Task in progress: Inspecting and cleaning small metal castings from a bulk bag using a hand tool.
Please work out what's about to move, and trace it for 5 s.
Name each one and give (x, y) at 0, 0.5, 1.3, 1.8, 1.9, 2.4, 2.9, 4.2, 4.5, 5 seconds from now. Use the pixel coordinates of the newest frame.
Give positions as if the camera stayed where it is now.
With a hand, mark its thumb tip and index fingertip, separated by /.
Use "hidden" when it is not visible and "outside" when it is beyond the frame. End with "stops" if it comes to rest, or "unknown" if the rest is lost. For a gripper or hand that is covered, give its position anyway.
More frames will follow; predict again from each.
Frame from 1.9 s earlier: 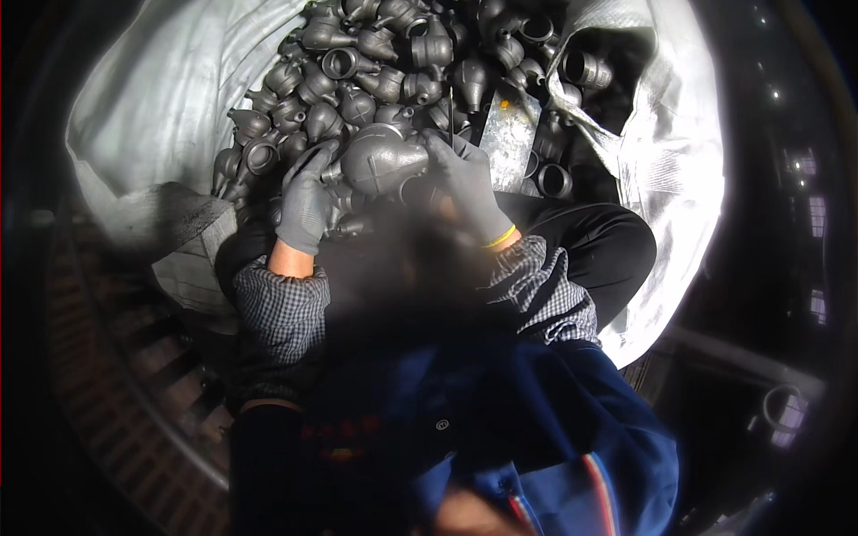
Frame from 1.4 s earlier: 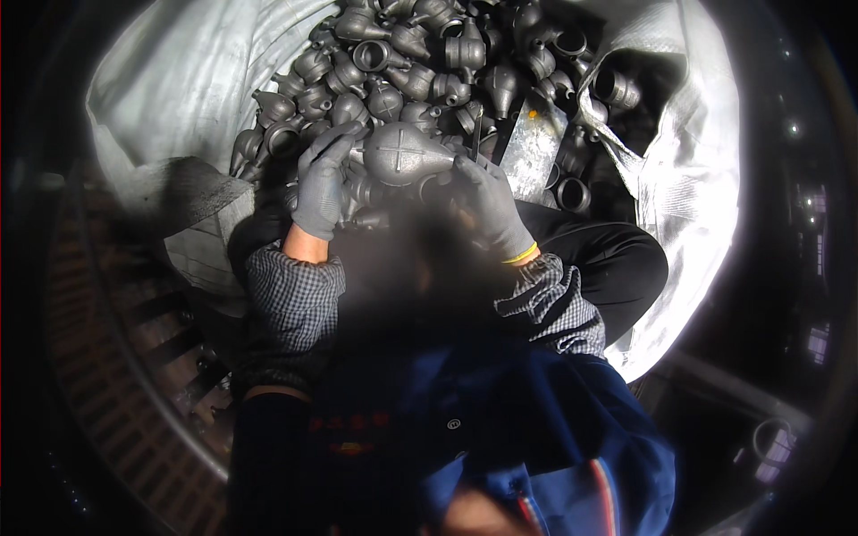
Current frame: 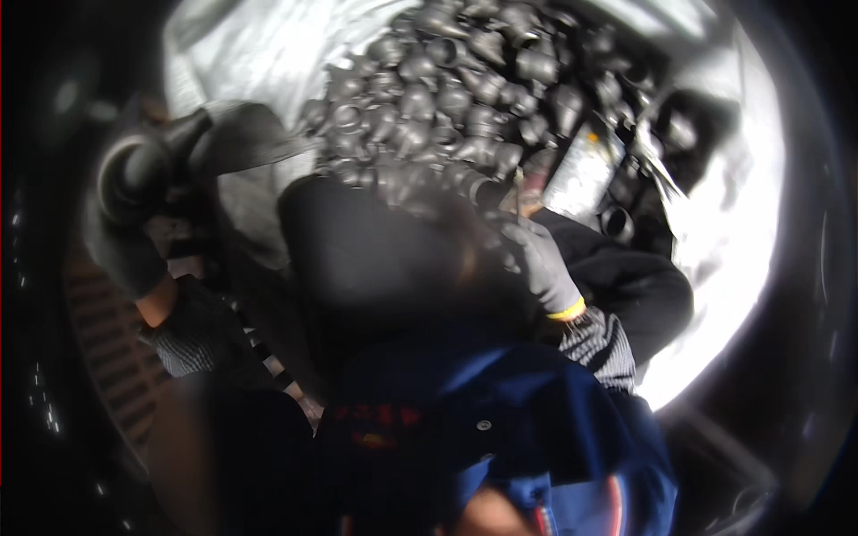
grey bulb-shaped metal casting: hidden hidden (387, 189) (450, 160) (465, 157) (462, 164) (447, 148) (453, 143) (455, 139) (451, 135)
thin flat metal blade tool: (519, 197) (519, 192) (519, 185) (528, 178) (536, 173) (534, 146) (508, 159) (521, 158) (526, 149) (529, 139)
left hand: (111, 189)/(119, 165) (156, 282)/(152, 280) (386, 179)/(383, 180) (429, 153)/(437, 153) (447, 154)/(453, 146) (432, 148)/(439, 129) (440, 154)/(444, 139) (417, 117)/(425, 93) (413, 118)/(418, 92) (407, 111)/(416, 99)
right hand: (508, 228)/(491, 220) (509, 242)/(495, 227) (512, 207)/(489, 210) (510, 202)/(496, 198) (516, 196)/(505, 191) (504, 170)/(500, 177) (481, 186)/(492, 172) (493, 185)/(483, 188) (504, 172)/(491, 190) (494, 165)/(484, 163)

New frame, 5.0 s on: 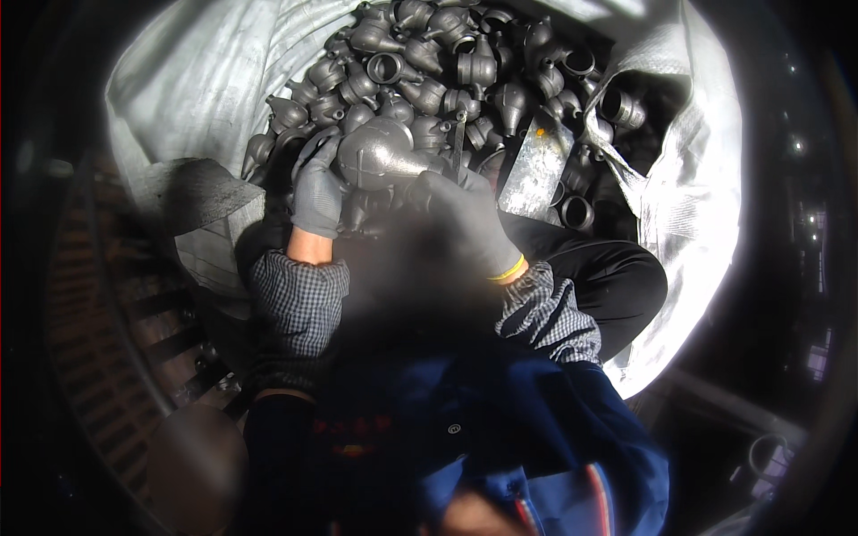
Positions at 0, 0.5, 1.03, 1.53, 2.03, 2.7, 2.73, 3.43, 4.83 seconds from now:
grey bulb-shaped metal casting: (379, 155) (379, 160) (382, 164) (386, 169) (402, 177) (388, 182) (387, 183) (380, 174) (434, 196)
thin flat metal blade tool: (459, 145) (462, 150) (462, 145) (463, 145) (480, 136) (536, 130) (536, 131) (495, 211) (467, 151)
left hand: (332, 138)/(340, 123) (342, 138)/(340, 130) (349, 147)/(340, 138) (344, 157)/(336, 134) (319, 185)/(367, 164) (339, 167)/(372, 154) (338, 167)/(371, 154) (333, 160)/(374, 150) (439, 256)/(433, 233)
right hand: (427, 179)/(417, 177) (435, 173)/(423, 169) (444, 169)/(425, 173) (447, 172)/(425, 179) (466, 165)/(447, 167) (496, 137)/(470, 155) (492, 139)/(465, 160) (424, 200)/(413, 183) (474, 175)/(433, 170)

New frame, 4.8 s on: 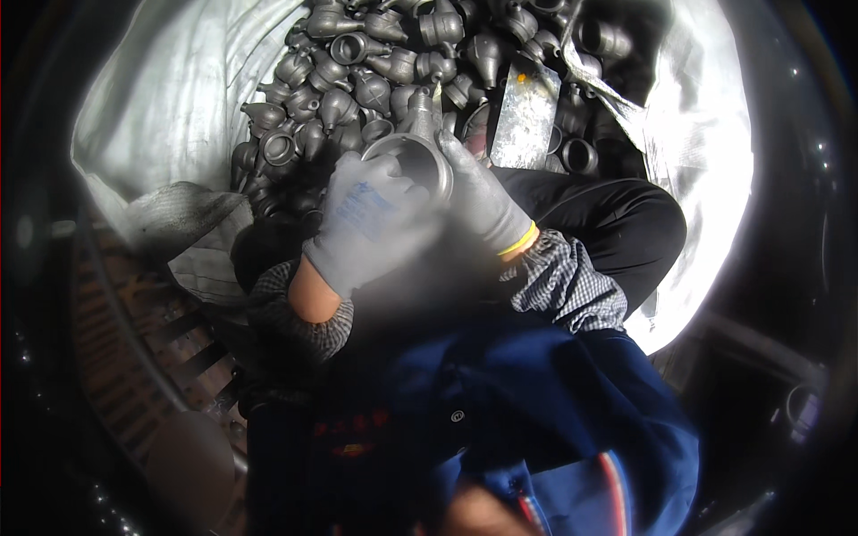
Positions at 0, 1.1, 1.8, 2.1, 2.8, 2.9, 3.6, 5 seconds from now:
grey bulb-shaped metal casting: (410, 163) (399, 165) (368, 161) (360, 164) (345, 167) (333, 168) (348, 166) (337, 168)
thin flat metal blade tool: (437, 110) (463, 123) (438, 124) (433, 141) (406, 160) (363, 164) (381, 195) hidden
left hand: (425, 225)/(414, 202) (382, 176)/(379, 152) (316, 174)/(347, 153) (309, 182)/(338, 154) (298, 170)/(328, 140) (283, 173)/(323, 135) (297, 164)/(319, 140) (303, 169)/(319, 157)
right hand: (450, 133)/(407, 138) (446, 143)/(434, 166) (405, 181)/(407, 149) (401, 191)/(406, 145) (430, 193)/(413, 149) (427, 203)/(402, 161) (422, 214)/(395, 183) (568, 126)/(571, 117)

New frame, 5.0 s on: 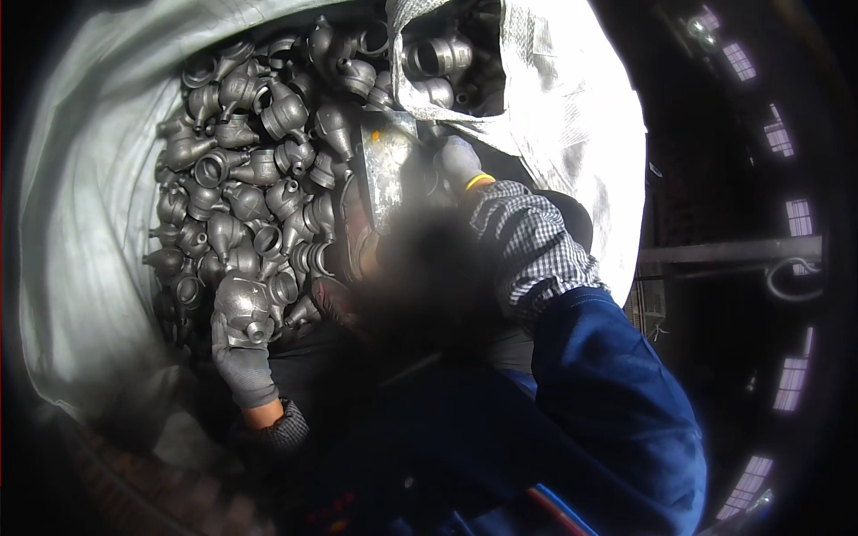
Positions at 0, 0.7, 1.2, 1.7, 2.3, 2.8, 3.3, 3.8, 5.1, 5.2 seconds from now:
thin flat metal blade tool: hidden hidden (320, 245) (268, 309) (270, 296) (268, 314) (275, 307) (279, 309) (291, 318) (285, 330)
left hand: (214, 319)/(224, 298) (216, 316)/(226, 295) (215, 318)/(227, 294) (202, 333)/(221, 298) (200, 328)/(222, 297) (209, 328)/(226, 300) (206, 325)/(224, 298) (207, 322)/(225, 296) (204, 324)/(221, 300) (202, 327)/(218, 301)
right hand: (440, 158)/(440, 146) (435, 160)/(434, 147) (362, 255)/(338, 246) (320, 319)/(287, 299) (328, 301)/(293, 289) (324, 318)/(287, 300) (325, 313)/(292, 296) (322, 313)/(293, 300) (332, 320)/(305, 307) (333, 329)/(304, 317)

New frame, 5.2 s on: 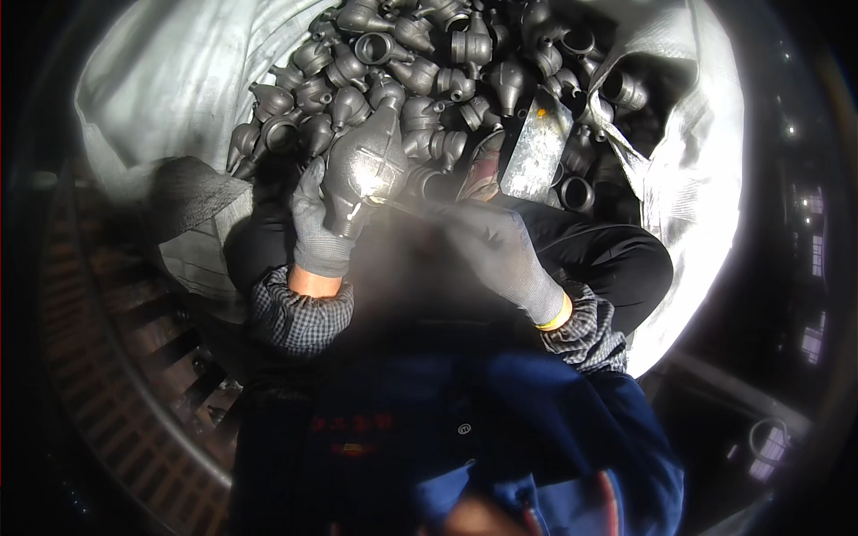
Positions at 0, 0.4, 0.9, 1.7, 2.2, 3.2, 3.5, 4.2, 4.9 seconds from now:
grey bulb-shaped metal casting: (366, 165) (361, 169) (365, 174) (367, 171) (361, 173) (357, 170) (356, 177) (354, 181) (377, 176)
thin flat metal blade tool: (406, 209) (401, 225) (398, 203) (421, 186) (415, 200) hidden hidden hidden (490, 144)
left hand: (310, 160)/(344, 147) (297, 161)/(339, 141) (312, 165)/(348, 145) (312, 163)/(352, 144) (308, 164)/(347, 147) (321, 179)/(335, 161) (316, 172)/(333, 160) (314, 170)/(331, 157) (325, 167)/(353, 150)
right hand: (454, 234)/(435, 207) (453, 246)/(431, 221) (452, 221)/(424, 192) (474, 212)/(449, 186) (458, 226)/(439, 194) (578, 165)/(577, 163) (573, 160)/(574, 160) (558, 166)/(558, 155) (520, 172)/(504, 153)

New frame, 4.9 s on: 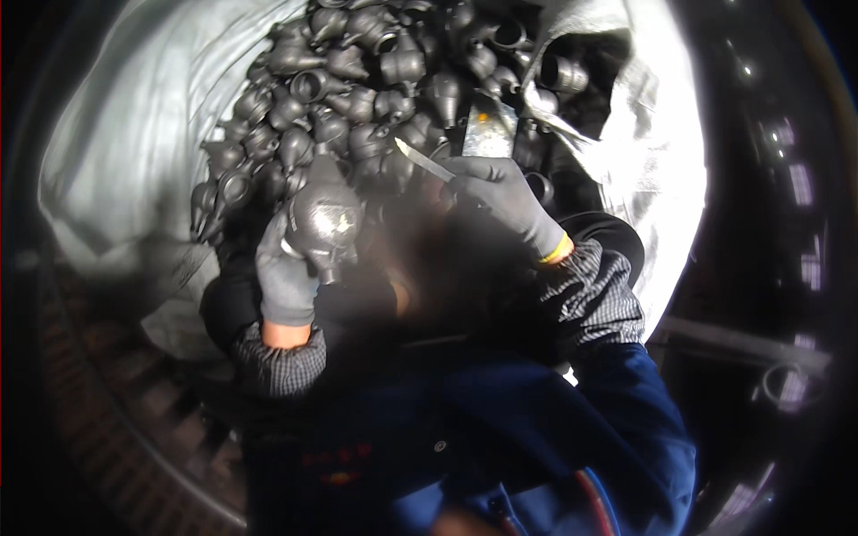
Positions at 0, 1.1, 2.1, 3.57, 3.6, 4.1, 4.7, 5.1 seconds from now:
thin flat metal blade tool: (428, 163) (356, 239) (373, 224) (369, 237) (369, 236) (376, 228) (374, 241) (378, 229)
right hand: (462, 184)/(444, 169) (406, 225)/(375, 217) (423, 236)/(402, 212) (411, 252)/(392, 230) (411, 252)/(393, 230) (413, 244)/(392, 221) (413, 255)/(393, 230) (415, 247)/(397, 220)

